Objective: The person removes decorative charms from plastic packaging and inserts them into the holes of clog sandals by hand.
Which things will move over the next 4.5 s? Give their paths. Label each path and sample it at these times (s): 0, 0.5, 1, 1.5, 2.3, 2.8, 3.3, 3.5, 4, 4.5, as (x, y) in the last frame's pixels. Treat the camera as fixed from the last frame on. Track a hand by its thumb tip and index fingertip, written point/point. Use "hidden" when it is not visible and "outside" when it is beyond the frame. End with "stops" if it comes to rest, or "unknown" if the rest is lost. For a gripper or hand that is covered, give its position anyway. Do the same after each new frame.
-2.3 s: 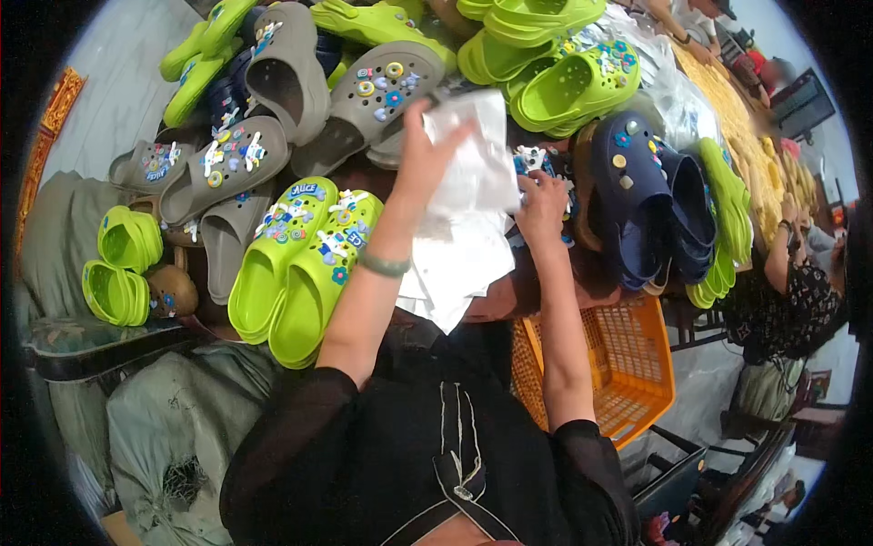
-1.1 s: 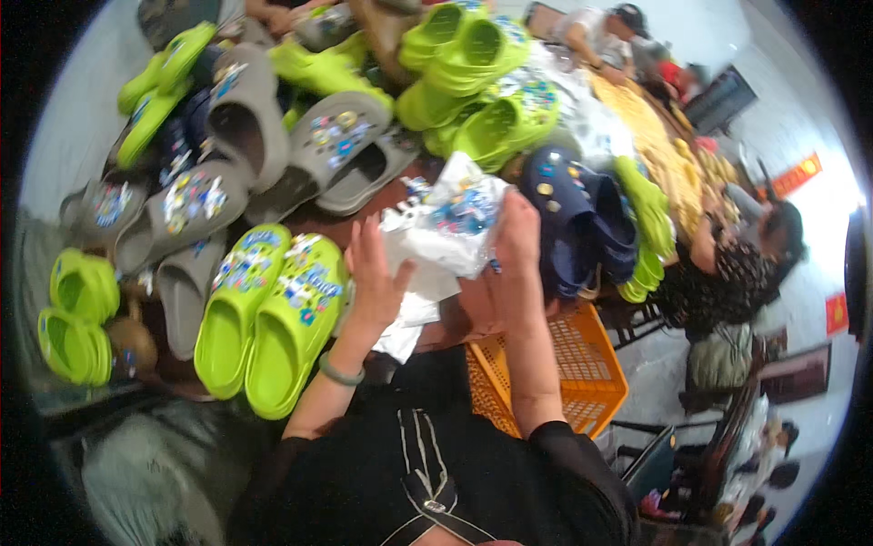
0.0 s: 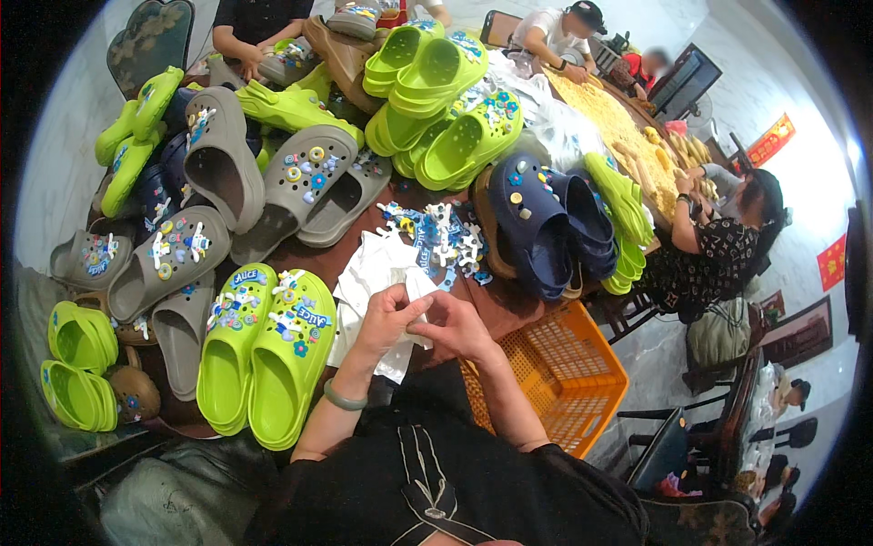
plastic charm packet: (421, 291) (417, 292) (427, 299) (413, 275) (440, 210) (426, 203) (426, 199) (430, 197) (408, 188) (414, 233)
left hand: (427, 298)/(422, 307) (421, 292)/(406, 312) (418, 307)/(404, 321) (374, 261)/(394, 252) (452, 210)/(433, 159) (430, 210)/(410, 139) (440, 215)/(414, 136) (444, 214)/(418, 136) (418, 199)/(399, 134) (390, 236)/(400, 211)
right hand: (412, 322)/(422, 308) (421, 309)/(418, 316) (450, 280)/(457, 287) (440, 268)/(442, 264) (461, 237)/(447, 232) (448, 237)/(440, 230) (435, 225)/(433, 224) (445, 225)/(444, 222) (441, 231)/(440, 227) (440, 243)/(433, 230)

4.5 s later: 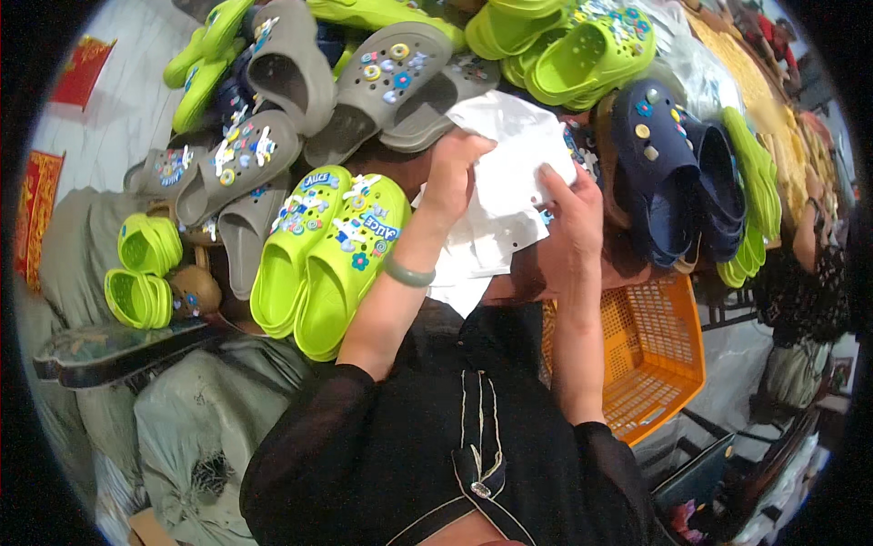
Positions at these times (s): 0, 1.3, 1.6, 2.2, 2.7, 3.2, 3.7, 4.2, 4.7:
plastic charm packet: (516, 150) (510, 216) (517, 221) (573, 206) (514, 178) hidden hidden hidden hidden
stack of white plastic bags: (471, 250) (471, 250) (471, 250) (487, 223) (486, 172) (356, 176) (332, 193) (433, 198) (471, 295)
left hand: (485, 149)/(502, 122) (492, 265)/(479, 238) (491, 268)/(481, 241) (479, 179)/(461, 165) (479, 139)/(476, 125) (336, 181)/(332, 163) (287, 205)/(286, 177) (381, 183)/(379, 150) (449, 286)/(468, 269)
right hand: (545, 167)/(540, 151) (519, 184)/(532, 180) (530, 189)/(537, 184) (590, 187)/(590, 175) (550, 157)/(547, 135) (503, 207)/(533, 184) (506, 244)/(513, 245) (478, 268)/(491, 252) (489, 263)/(491, 246)

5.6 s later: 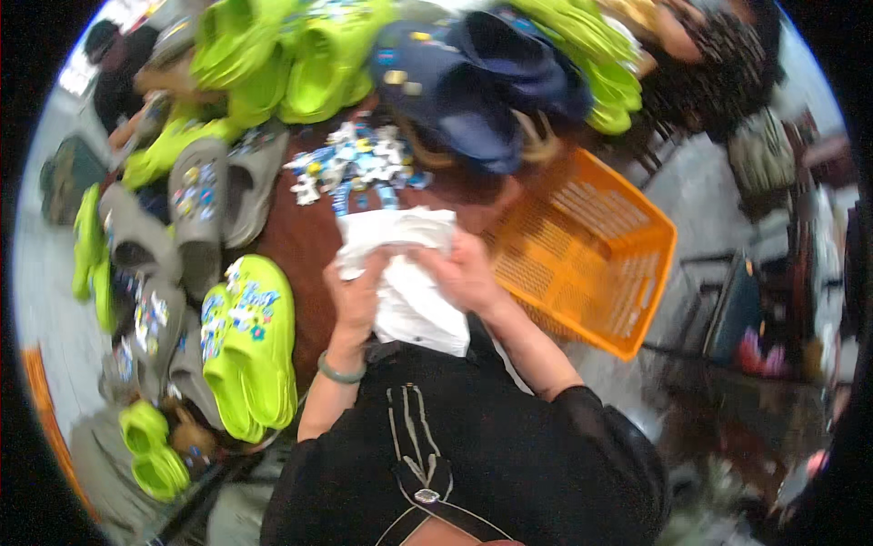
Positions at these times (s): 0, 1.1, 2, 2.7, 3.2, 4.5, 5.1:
stack of white plastic bags: (406, 273) (564, 252) (609, 9) (614, 26) (617, 37) hidden hidden
left hand: (385, 249)/(384, 239) (553, 253)/(561, 249) (418, 288)/(453, 270) (416, 300)/(431, 297) (425, 299)/(454, 286) (457, 271)/(471, 252) (320, 362)/(322, 353)
right hand: (409, 253)/(402, 229) (589, 294)/(586, 254) (624, 18)/(615, 9) (619, 36)/(613, 26) (625, 42)/(620, 34) (475, 204)/(445, 190) (382, 217)/(377, 195)

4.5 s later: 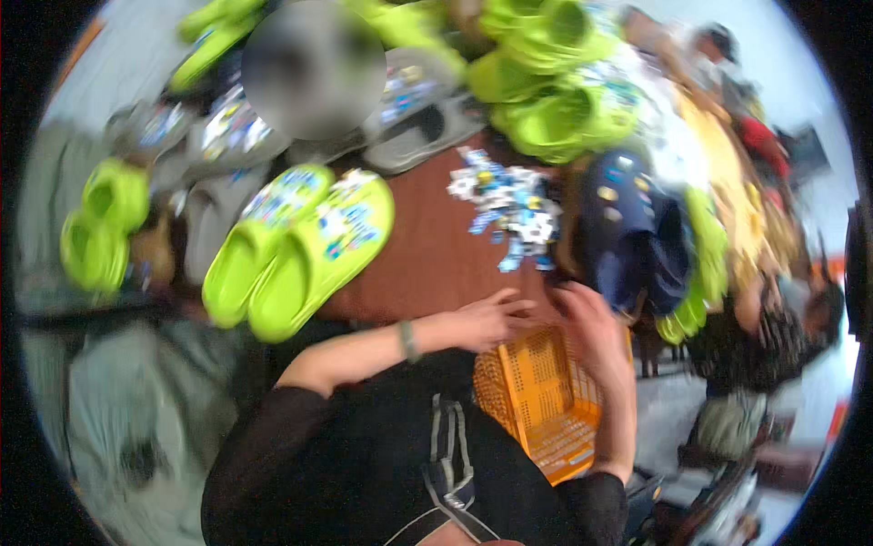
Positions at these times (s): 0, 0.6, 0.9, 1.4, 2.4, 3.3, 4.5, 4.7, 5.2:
left hand: (501, 342)/(521, 338) (364, 326)/(371, 321) (276, 381)/(334, 388) unknown
right hand: (570, 318)/(565, 293) (486, 259)/(502, 242) (500, 259)/(510, 249) (504, 262)/(512, 251) (503, 262)/(509, 254) (495, 265)/(503, 258) (511, 265)/(515, 258) (504, 260)/(508, 253) (473, 273)/(474, 267)

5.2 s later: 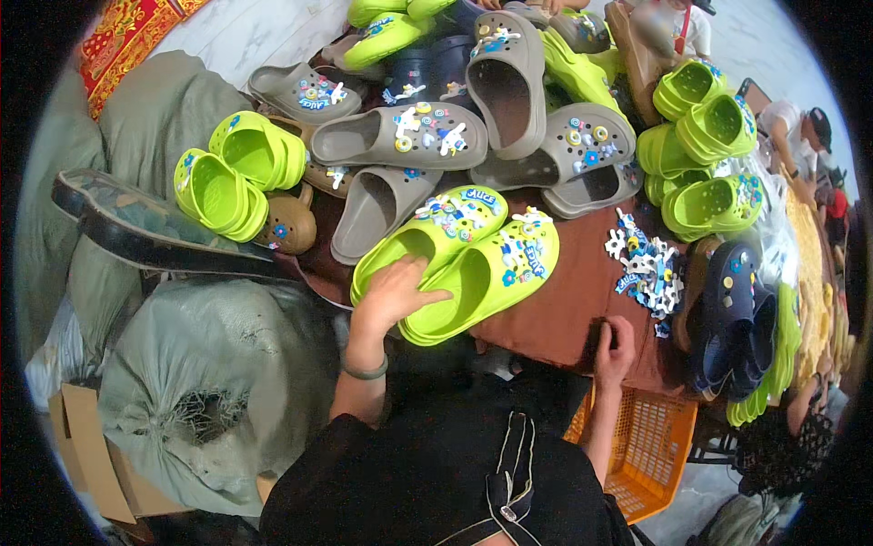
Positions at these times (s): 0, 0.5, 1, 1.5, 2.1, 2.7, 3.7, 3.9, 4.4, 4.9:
lime green Alice clog (left foot): (428, 242) (457, 258) (460, 248) (437, 239) (445, 233) (535, 289) (804, 278) (783, 283) stops
lime green Alice clog (right foot): (484, 276) (515, 287) (518, 284) (502, 279) (506, 279) (552, 367) (827, 311) (802, 294) (791, 290) (791, 290)
left hand: (447, 288)/(417, 273) (491, 305)/(470, 289) (494, 293)/(463, 300) (469, 288)/(450, 270) (462, 279)/(450, 264) (525, 338)/(529, 325) (528, 310)/(525, 288) (528, 309)/(524, 286) (541, 309)/(535, 290) (545, 305)/(540, 294)
right hand: (607, 327)/(609, 322) (536, 322)/(553, 299) (537, 311)/(551, 293) (514, 324)/(529, 300) (514, 330)/(518, 319) (555, 330)/(550, 299) (829, 287)/(828, 283) (811, 288)/(811, 273) (797, 194)/(785, 174) (475, 142)/(454, 119)

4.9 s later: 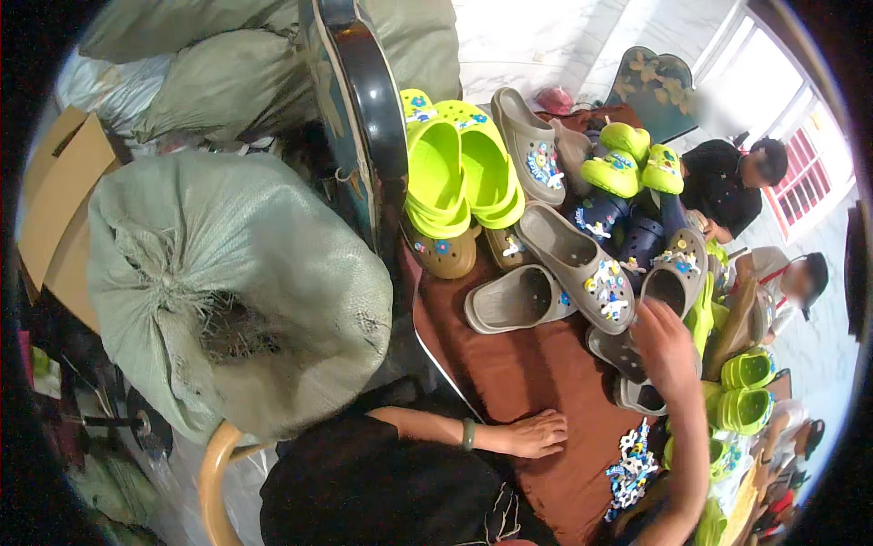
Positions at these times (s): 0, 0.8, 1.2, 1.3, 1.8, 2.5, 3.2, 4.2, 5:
lime green strapped clog (left foot): (484, 164) (511, 163) (637, 417) (608, 453) (559, 413) (553, 381) (548, 386) stops
lime green strapped clog (right foot): (432, 164) (441, 157) (609, 421) (590, 441) (588, 447) (556, 436) (571, 440) (562, 435) (565, 434)
small shoe charm: hidden hidden hidden hidden hidden hidden (609, 474) (597, 440) (595, 431)
left hand: (555, 446)/(557, 435) (560, 440)/(571, 429) (546, 406)/(561, 400) (532, 392)/(549, 385) (528, 434)/(550, 378) (524, 420)/(565, 408) (543, 444)/(553, 434) (565, 443)/(575, 435) (567, 445)/(570, 449)
right hand: (627, 324)/(629, 300) (476, 169)/(483, 136) (607, 427)/(621, 404) (601, 456)/(614, 439) (556, 463)/(581, 446) (565, 480)/(571, 475) (606, 476)/(612, 477) (594, 445)/(603, 442) (587, 456)/(596, 434)

